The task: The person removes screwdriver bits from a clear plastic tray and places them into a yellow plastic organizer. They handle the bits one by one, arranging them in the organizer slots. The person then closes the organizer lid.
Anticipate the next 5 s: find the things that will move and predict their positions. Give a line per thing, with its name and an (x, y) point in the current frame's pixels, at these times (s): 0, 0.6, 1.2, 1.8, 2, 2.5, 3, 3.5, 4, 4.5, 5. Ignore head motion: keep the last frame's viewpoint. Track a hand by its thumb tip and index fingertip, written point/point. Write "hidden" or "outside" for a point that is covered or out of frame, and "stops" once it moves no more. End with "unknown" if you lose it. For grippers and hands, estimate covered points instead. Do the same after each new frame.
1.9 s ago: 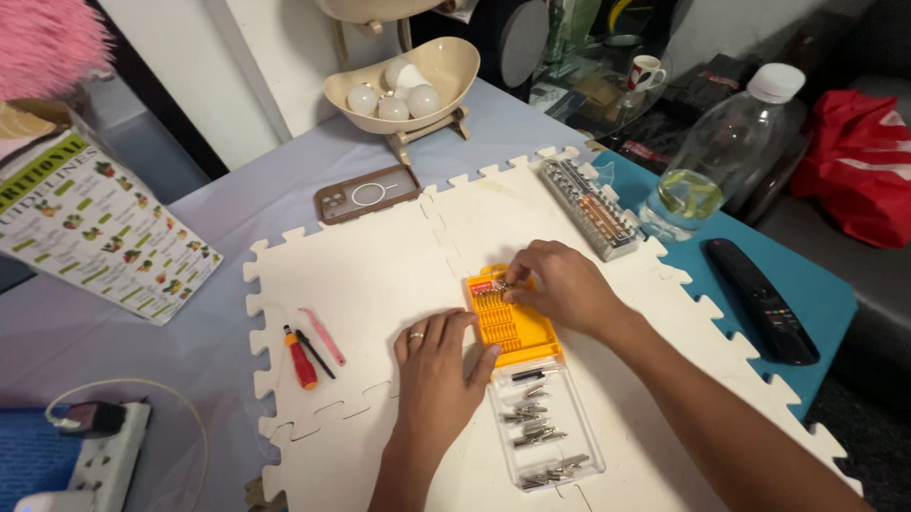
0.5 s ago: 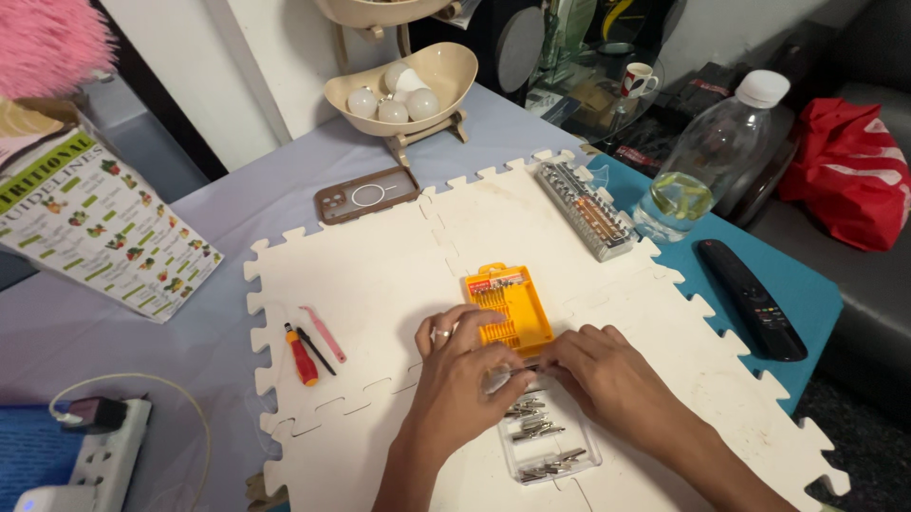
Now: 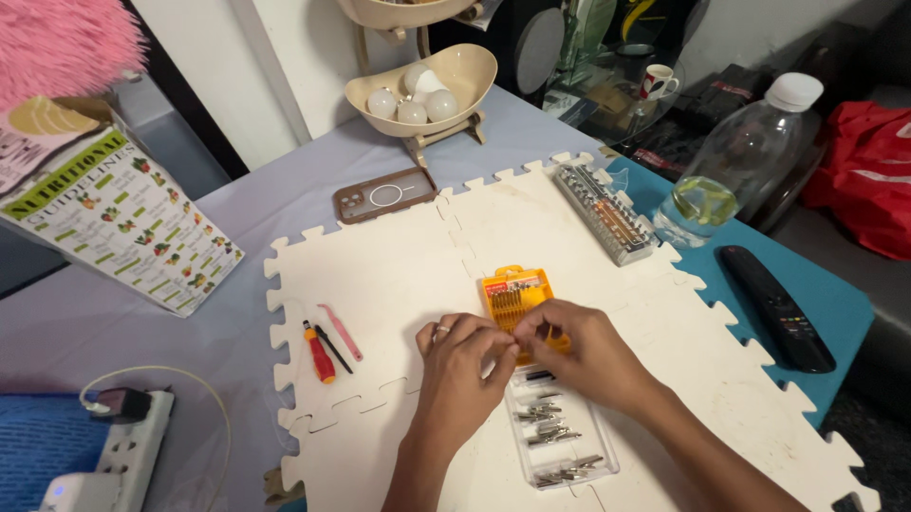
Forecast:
silver screwdriver bit: (515, 341) (502, 307) (502, 310) hidden hidden hidden hidden hidden hidden hidden hidden
silver screwdriver bit: hidden hidden hidden hidden hidden hidden (558, 382) (562, 379) (549, 359) (501, 307) (500, 308)
left hand: (513, 354)/(506, 348) (501, 353)/(482, 317) (501, 357)/(483, 319) (501, 355)/(484, 319) (503, 354)/(484, 317) (495, 349)/(474, 337) (553, 378)/(524, 390) (571, 393)/(530, 404) (491, 332)/(484, 344) (498, 348)/(487, 332) (500, 350)/(488, 330)
right hand: (527, 340)/(521, 331) (504, 318)/(497, 303) (500, 315)/(495, 303) (522, 320)/(521, 304) (579, 383)/(570, 367) (574, 390)/(576, 378) (572, 393)/(570, 370) (571, 408)/(564, 379) (565, 371)/(554, 352) (506, 312)/(514, 300) (507, 313)/(517, 295)

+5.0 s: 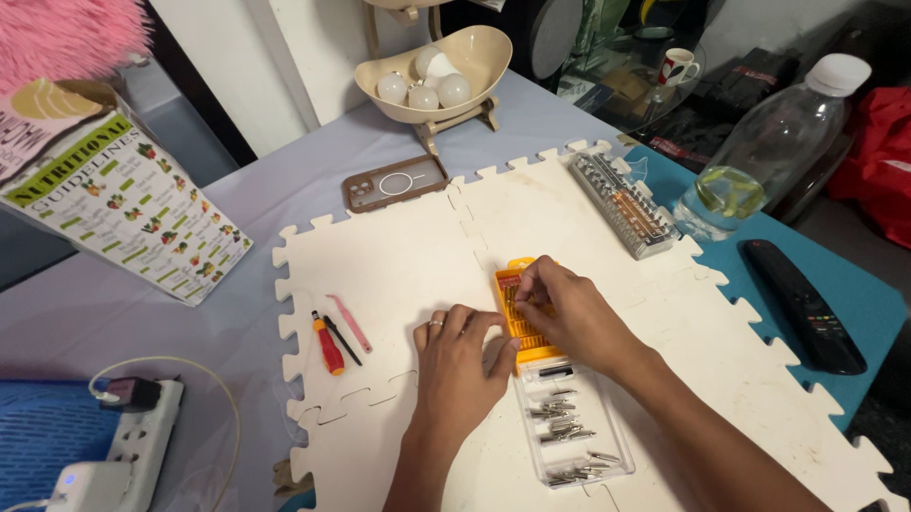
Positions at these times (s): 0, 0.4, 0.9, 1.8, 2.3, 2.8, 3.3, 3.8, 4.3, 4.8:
silver screwdriver bit: hidden hidden hidden (564, 405) (564, 405) (582, 403) (548, 351) (526, 321) (520, 301) hidden
left hand: (513, 344)/(501, 323) (512, 345)/(500, 322) (512, 345)/(500, 324) (538, 410)/(526, 323) (552, 411)/(531, 316) (531, 362)/(515, 307) (535, 358)/(529, 342) (518, 341)/(517, 324) (514, 349)/(493, 307) (515, 346)/(494, 303)
right hand: (521, 307)/(531, 288) (518, 306)/(528, 290) (518, 309)/(525, 285) (597, 425)/(565, 403) (603, 426)/(569, 399) (594, 415)/(586, 393) (558, 363)/(563, 349) (532, 321)/(529, 311) (524, 312)/(528, 294) (552, 332)/(556, 325)

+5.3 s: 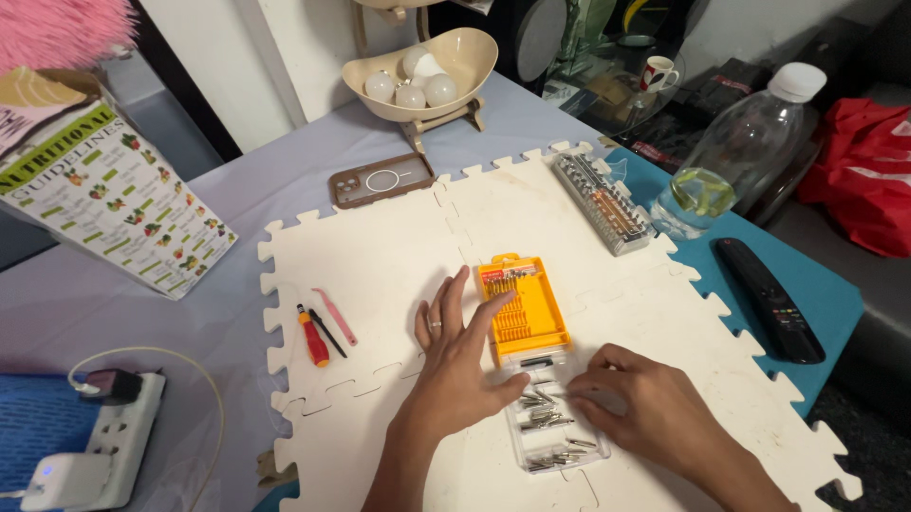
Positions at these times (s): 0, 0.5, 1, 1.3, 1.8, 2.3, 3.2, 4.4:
silver screwdriver bit: (559, 395) (549, 365) (524, 344) (514, 348) (515, 357) (522, 364) (536, 377) hidden
silver screwdriver bit: (542, 381) (542, 381) (542, 381) (542, 381) (547, 386) (548, 384) (544, 380) (505, 293)
left hand: (526, 385)/(512, 295) (534, 377)/(531, 365) (521, 348)/(515, 347) (504, 348)/(497, 345) (518, 364)/(504, 363) (524, 380)/(517, 369) (533, 377)/(518, 374) (504, 349)/(493, 344)
right hand: (576, 408)/(570, 386) (568, 378)/(568, 361) (553, 381)/(546, 364) (567, 401)/(542, 375) (561, 399)/(557, 383) (559, 399)/(557, 377) (554, 392)/(543, 378) (512, 299)/(511, 290)

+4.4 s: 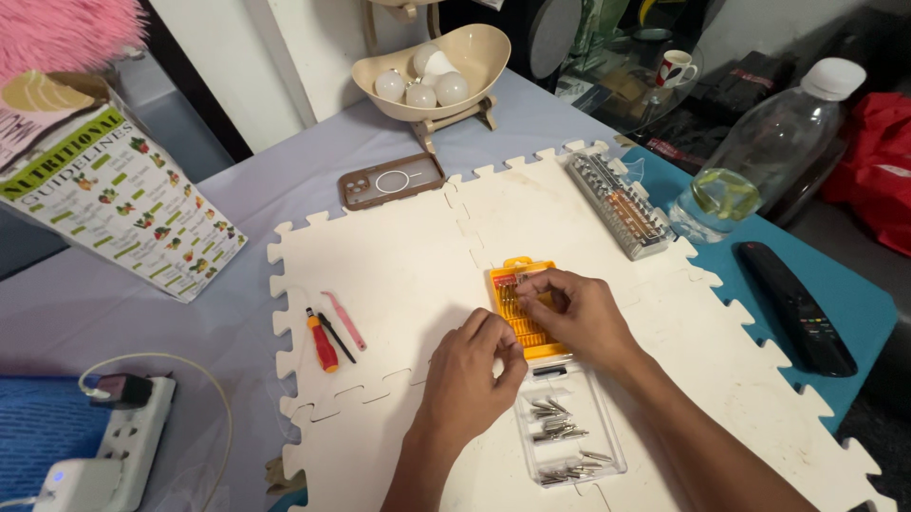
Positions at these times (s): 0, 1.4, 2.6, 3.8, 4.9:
silver screwdriver bit: hidden hidden (500, 320) (508, 311) (516, 299)
left hand: (517, 356)/(507, 351) (512, 335)/(500, 335) (501, 324)/(498, 320) (504, 321)/(492, 299) (516, 343)/(496, 306)

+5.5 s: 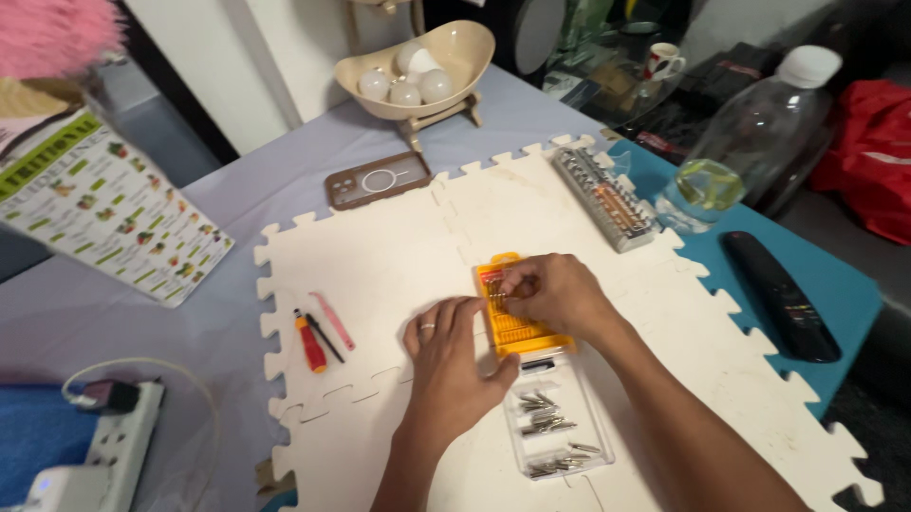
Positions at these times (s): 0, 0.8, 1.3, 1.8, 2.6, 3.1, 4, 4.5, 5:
silver screwdriver bit: (503, 296) (535, 313) (532, 309) (514, 298) (504, 289) stops
left hand: (511, 358)/(481, 302) (531, 412)/(478, 293) (534, 407)/(479, 291) (542, 378)/(493, 318) (541, 382)/(484, 310) (540, 380)/(480, 304) (541, 381)/(484, 308) stops
right hand: (508, 309)/(510, 296) (556, 315)/(553, 293) (538, 312)/(543, 301) (529, 304)/(523, 291) (512, 302)/(514, 271) (510, 297)/(507, 284) (505, 299)/(500, 274) (513, 301)/(509, 276) (512, 300)/(511, 280)

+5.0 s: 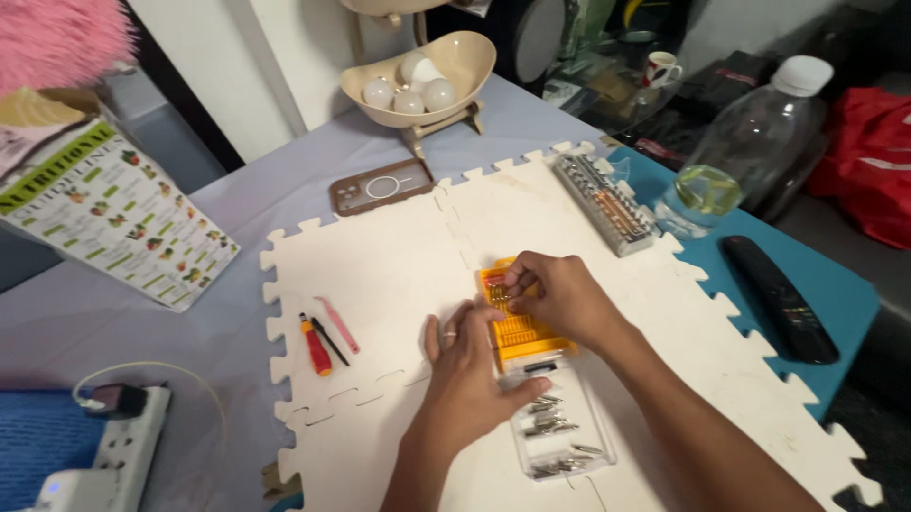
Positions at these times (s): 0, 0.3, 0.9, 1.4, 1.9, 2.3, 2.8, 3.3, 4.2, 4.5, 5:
silver screwdriver bit: hidden hidden (562, 394) (552, 361) (518, 327) (524, 304) (513, 294) (513, 295) hidden hidden hidden
silver screwdriver bit: hidden hidden hidden hidden hidden hidden hidden hidden (555, 396) (560, 398) (558, 370)
left hand: (547, 389)/(494, 312) (529, 408)/(501, 324) (541, 409)/(500, 320) (540, 371)/(535, 364) (514, 341)/(515, 341) (518, 355)/(479, 301) (520, 355)/(501, 330) (517, 357)/(500, 332) (540, 409)/(504, 326) (552, 405)/(504, 321) (552, 381)/(542, 370)
right hand: (516, 304)/(515, 284) (568, 348)/(563, 334) (579, 411)/(579, 393) (568, 377)/(570, 362) (530, 330)/(524, 324) (535, 307)/(532, 299) (519, 303)/(527, 292) (520, 304)/(527, 294) (576, 404)/(568, 387) (573, 409)/(569, 392) (570, 389)/(569, 374)

